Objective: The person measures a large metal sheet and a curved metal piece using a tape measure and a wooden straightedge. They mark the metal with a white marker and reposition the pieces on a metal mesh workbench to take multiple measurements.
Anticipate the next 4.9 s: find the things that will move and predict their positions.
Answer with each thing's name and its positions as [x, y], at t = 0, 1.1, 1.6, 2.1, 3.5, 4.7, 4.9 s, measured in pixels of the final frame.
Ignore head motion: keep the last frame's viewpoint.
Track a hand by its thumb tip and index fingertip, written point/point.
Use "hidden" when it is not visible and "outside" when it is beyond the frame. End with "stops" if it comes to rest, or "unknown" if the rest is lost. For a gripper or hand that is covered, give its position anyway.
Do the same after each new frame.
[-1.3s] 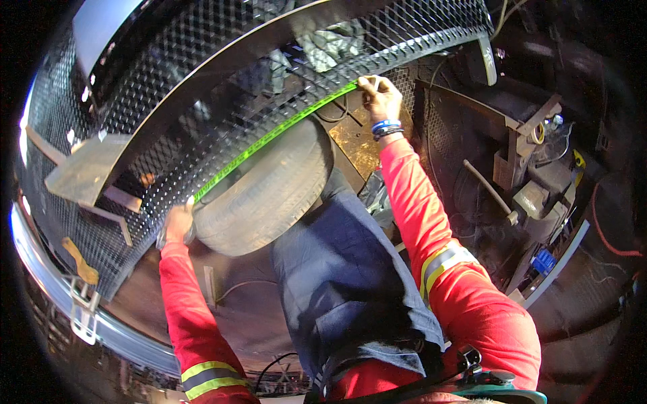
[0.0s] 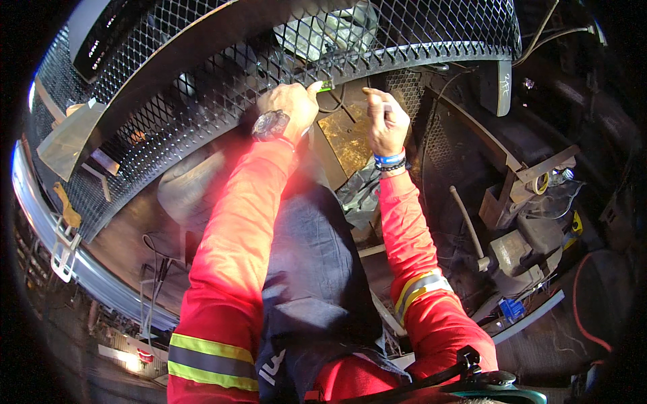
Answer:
green tape measure: [321, 88] [323, 87] [332, 115] [380, 126] [416, 60] [406, 60] [410, 59]
white marker: [387, 108] [347, 107] [374, 141] [470, 131] [488, 84] stops
left hand: [321, 84]/[295, 101] [320, 83]/[294, 100] [328, 116]/[301, 132] [274, 161]/[258, 166] [315, 85]/[294, 100] [302, 90]/[281, 105] [303, 89]/[283, 104]
right hand: [369, 96]/[369, 94] [338, 103]/[344, 96] [349, 131]/[350, 121] [487, 109]/[480, 105] [502, 57]/[501, 60] [499, 56]/[493, 57] [499, 54]/[492, 60]

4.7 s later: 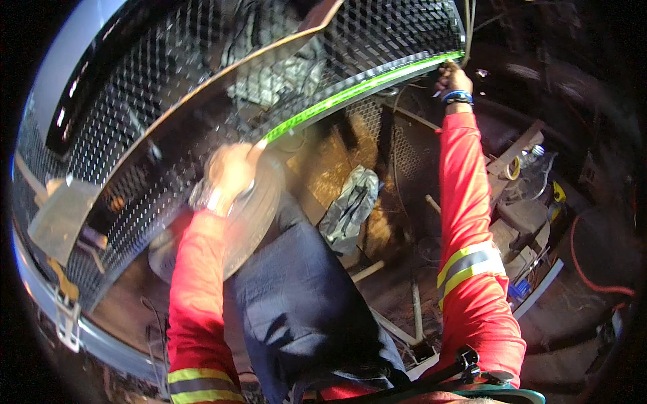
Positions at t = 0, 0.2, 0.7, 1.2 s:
right hand: [444, 59]/[439, 62] [444, 57]/[438, 65] [428, 59]/[429, 65] [439, 60]/[432, 66]

